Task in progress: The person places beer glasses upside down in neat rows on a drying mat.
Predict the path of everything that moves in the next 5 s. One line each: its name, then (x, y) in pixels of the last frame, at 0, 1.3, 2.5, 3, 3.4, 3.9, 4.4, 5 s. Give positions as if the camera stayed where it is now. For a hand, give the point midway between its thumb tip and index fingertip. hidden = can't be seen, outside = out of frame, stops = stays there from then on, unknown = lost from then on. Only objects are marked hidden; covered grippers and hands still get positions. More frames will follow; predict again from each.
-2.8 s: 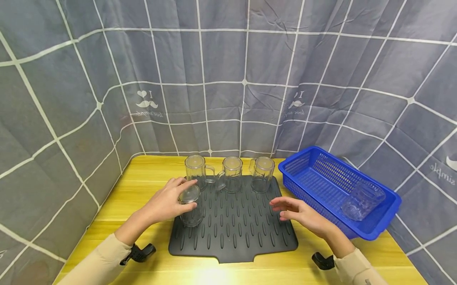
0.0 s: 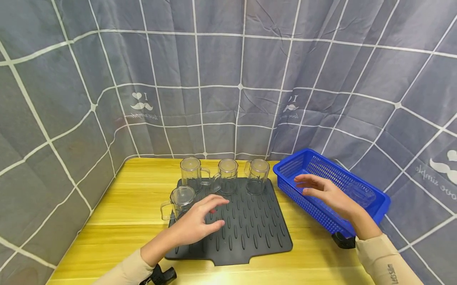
clear ribbed beer glass: (354, 204) (354, 204) (354, 204) (352, 205) (350, 201) (338, 185) (325, 176) (312, 178)
right hand: (297, 185) (330, 169) (347, 189) (348, 192) (346, 190) (339, 175) (333, 167) (320, 168)

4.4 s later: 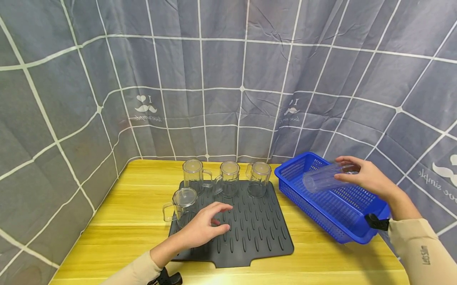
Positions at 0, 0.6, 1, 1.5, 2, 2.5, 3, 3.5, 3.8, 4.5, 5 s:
clear ribbed beer glass: (326, 177) (312, 179) (304, 183) (296, 188) (286, 195) (273, 202) (264, 208) (258, 211) (256, 212) (250, 210) (241, 205)
left hand: (230, 217) (232, 217) (233, 217) (234, 217) (235, 217) (238, 214) (240, 209) (241, 211) (240, 210) (237, 204) (234, 197)
right hand: (334, 169) (321, 170) (316, 174) (309, 179) (299, 186) (286, 193) (276, 199) (270, 202) (268, 203) stops

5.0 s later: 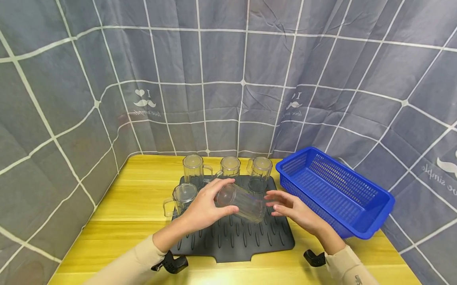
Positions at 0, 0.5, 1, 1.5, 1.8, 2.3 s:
clear ribbed beer glass: (242, 203) (236, 203) (232, 207) stops

